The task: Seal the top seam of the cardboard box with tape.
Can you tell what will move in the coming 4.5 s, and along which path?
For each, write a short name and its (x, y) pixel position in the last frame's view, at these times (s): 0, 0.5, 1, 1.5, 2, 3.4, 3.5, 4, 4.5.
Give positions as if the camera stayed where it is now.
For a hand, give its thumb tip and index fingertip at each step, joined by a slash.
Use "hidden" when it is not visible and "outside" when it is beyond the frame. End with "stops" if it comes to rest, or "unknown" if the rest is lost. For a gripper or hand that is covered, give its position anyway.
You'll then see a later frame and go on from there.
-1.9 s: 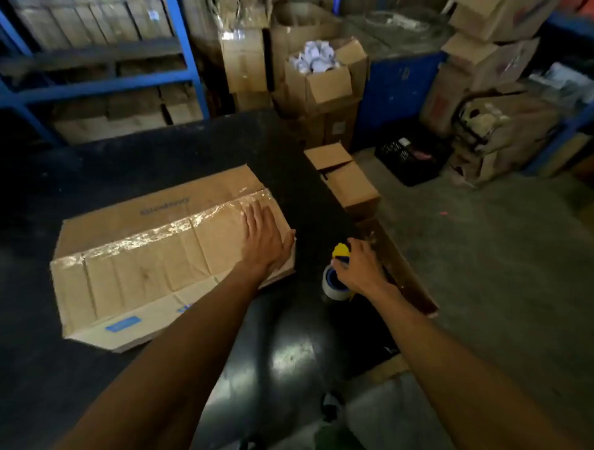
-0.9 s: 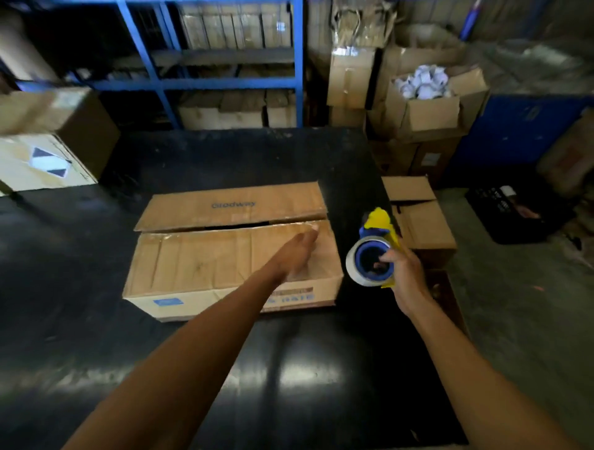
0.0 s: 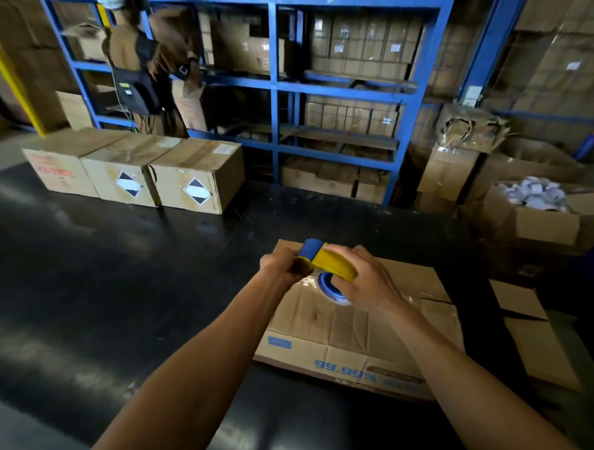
brown Glodway cardboard box: (357, 317) (357, 317) (357, 317) (357, 317) (357, 317) (357, 317) (357, 317) (333, 308) (333, 309)
yellow and blue tape cutter with tape roll: (329, 269) (333, 266) (324, 276) (323, 277) (322, 277) (357, 287) (350, 288) (363, 295) (393, 302)
left hand: (303, 256)/(300, 257) (262, 248)/(265, 251) (256, 270)/(261, 269) (259, 274)/(241, 273) (280, 281)/(271, 265) (336, 311)/(326, 279) (329, 311)/(320, 279) (320, 315)/(314, 280) (364, 327)/(344, 286)
right hand: (334, 278)/(329, 244) (331, 276)/(326, 254) (323, 284)/(316, 264) (323, 288)/(316, 267) (320, 284)/(315, 266) (350, 291)/(345, 274) (343, 292)/(338, 275) (356, 299)/(347, 281) (385, 304)/(377, 286)

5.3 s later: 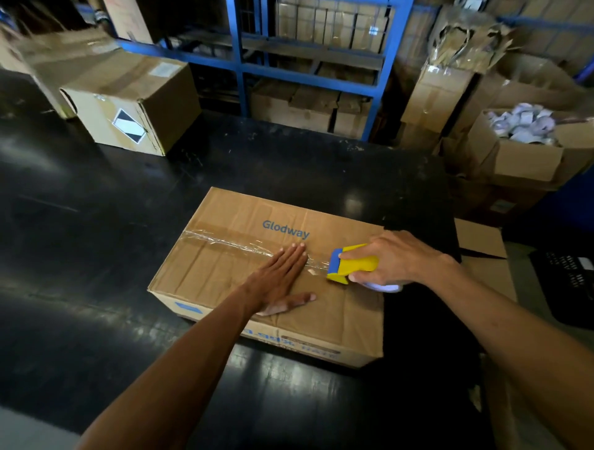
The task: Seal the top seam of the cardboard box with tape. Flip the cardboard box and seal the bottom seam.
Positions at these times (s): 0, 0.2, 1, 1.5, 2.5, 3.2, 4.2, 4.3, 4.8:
brown Glodway cardboard box: (274, 272) (278, 274) (264, 271) (262, 272) (268, 271) (333, 296) (330, 305) stops
yellow and blue tape cutter with tape roll: (358, 267) (390, 274) (372, 274) (401, 289) (414, 282) (394, 341) (292, 448) outside (349, 429)
left hand: (313, 293)/(304, 249) (314, 294)/(307, 249) (337, 303)/(326, 256) (335, 302)/(327, 255) (366, 307)/(335, 255) (342, 392)/(353, 326) (268, 378)/(277, 372) (269, 378)/(275, 370) (244, 353)/(243, 331)
right hand: (350, 274)/(341, 251) (382, 280)/(372, 257) (364, 279)/(356, 256) (395, 300)/(386, 275) (406, 277)/(412, 255) (391, 325)/(403, 298) outside/(301, 419) outside/(291, 423) outside/(345, 396)

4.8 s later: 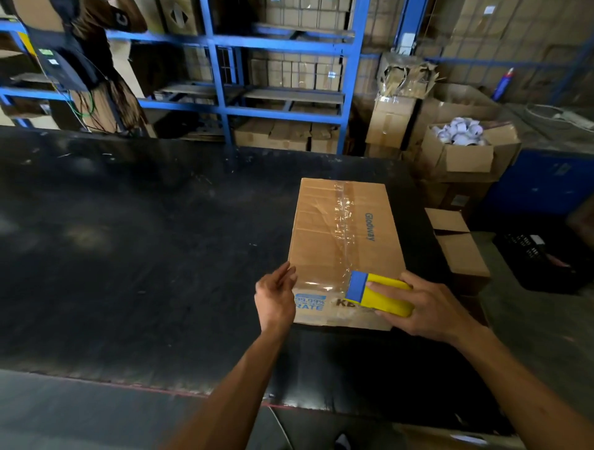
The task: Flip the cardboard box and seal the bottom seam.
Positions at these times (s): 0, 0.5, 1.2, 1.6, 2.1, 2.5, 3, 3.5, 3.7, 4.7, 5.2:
yellow and blue tape cutter with tape roll: (377, 295) (368, 289) (364, 287) (360, 288) (359, 288) (358, 289) (381, 292) (385, 292) (385, 292) (433, 295) (449, 296)
left hand: (295, 275)/(290, 264) (295, 282)/(277, 264) (292, 280)/(291, 279) (289, 282)/(286, 282) (303, 295)/(296, 258) (298, 299)/(309, 275) (298, 295)/(304, 275) (328, 296)/(337, 271) (344, 294)/(350, 274) (372, 300)/(381, 279) (371, 299)/(381, 276)
right hand: (381, 313)/(370, 278) (372, 308)/(362, 276) (367, 307)/(358, 281) (362, 308)/(352, 284) (358, 305)/(348, 277) (355, 307)/(344, 279) (386, 317)/(372, 287) (391, 317)/(378, 288) (389, 310)/(376, 287) (442, 317)/(424, 287) (459, 314)/(440, 287)

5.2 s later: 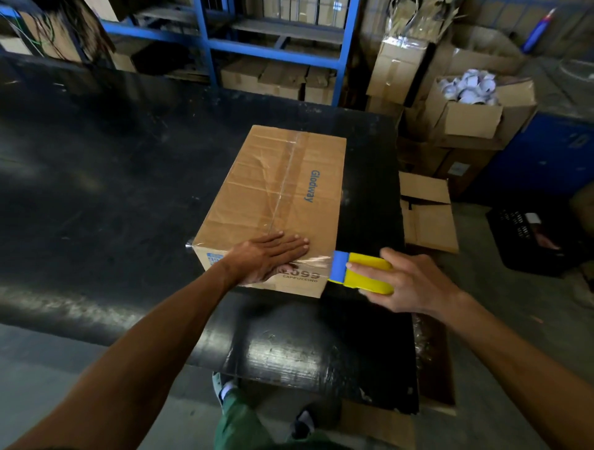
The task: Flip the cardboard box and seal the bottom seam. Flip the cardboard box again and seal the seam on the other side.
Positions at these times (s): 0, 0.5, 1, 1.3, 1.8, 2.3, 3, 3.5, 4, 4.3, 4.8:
brown Glodway cardboard box: (280, 206) (279, 206) (279, 204) (278, 205) (316, 224) (278, 216) (242, 198) (252, 193) (248, 191) (255, 191) (251, 188)
yellow and blue tape cutter with tape roll: (361, 273) (355, 277) (372, 255) (372, 248) (350, 232) (360, 221) (333, 214) (330, 219) (309, 205) (305, 207) (279, 222)
left hand: (289, 267)/(303, 243) (291, 267)/(305, 244) (338, 259)/(313, 235) (335, 258)/(311, 229) (307, 273)/(280, 222) (290, 260)/(281, 195) (298, 246)/(288, 200) (257, 262)/(274, 208) (260, 247)/(269, 213) (254, 242)/(269, 218) (256, 226)/(264, 207)
right hand: (367, 293)/(353, 261) (361, 303)/(351, 275) (364, 270)/(364, 241) (362, 259)/(371, 233) (341, 225)/(354, 205) (352, 209)/(370, 194) (330, 199)/(348, 191) (332, 201)/(349, 200) (307, 186)/(322, 182) (300, 189)/(314, 183) (272, 216)/(288, 196)

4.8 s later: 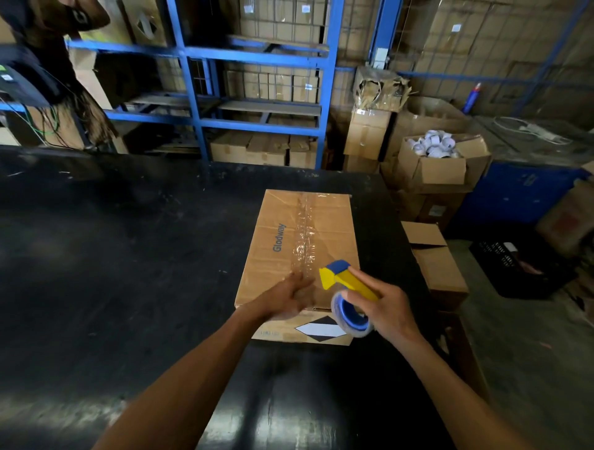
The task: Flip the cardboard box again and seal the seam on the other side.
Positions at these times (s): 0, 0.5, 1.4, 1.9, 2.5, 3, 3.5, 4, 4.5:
yellow and blue tape cutter with tape roll: (349, 295) (329, 292) (328, 288) (320, 307) (310, 309) (308, 309) (305, 307) (306, 309) (342, 310)
left hand: (316, 298)/(314, 278) (288, 253)/(307, 275) (265, 271)/(268, 275) (241, 294)/(245, 295) (236, 300)/(239, 300) (239, 299)/(237, 297) (243, 304)/(255, 289) (237, 305)/(249, 292) (236, 309)/(251, 289)
right hand: (344, 291)/(350, 269) (330, 309)/(329, 271) (328, 309)/(322, 271) (324, 329)/(313, 299) (314, 332)/(305, 307) (311, 334)/(303, 307) (303, 327)/(298, 301) (314, 343)/(302, 313) (352, 340)/(337, 308)

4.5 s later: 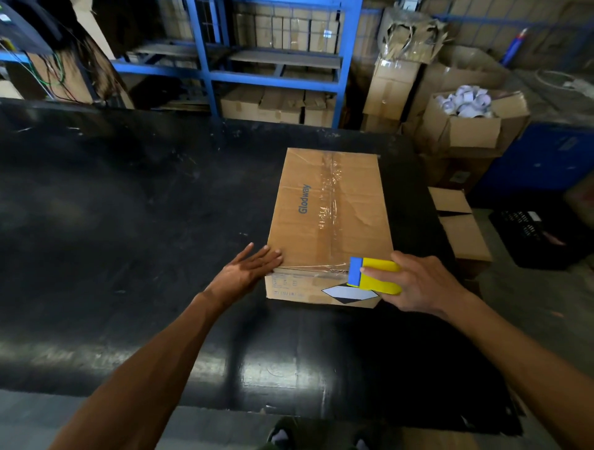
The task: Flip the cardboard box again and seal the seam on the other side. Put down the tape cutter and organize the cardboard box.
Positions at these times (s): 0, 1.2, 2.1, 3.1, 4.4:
brown Glodway cardboard box: (329, 224) (329, 224) (338, 222) (339, 222) (342, 217)
yellow and blue tape cutter with tape roll: (375, 276) (379, 273) (432, 280) (429, 277) (446, 294)
left hand: (263, 272)/(278, 252) (333, 276)/(343, 251) (353, 280)/(363, 253) (367, 278)/(373, 254) (401, 260)/(366, 228)
right hand: (385, 306)/(370, 274) (383, 301)/(368, 273) (434, 312)/(414, 272) (427, 301)/(414, 274) (446, 289)/(441, 290)

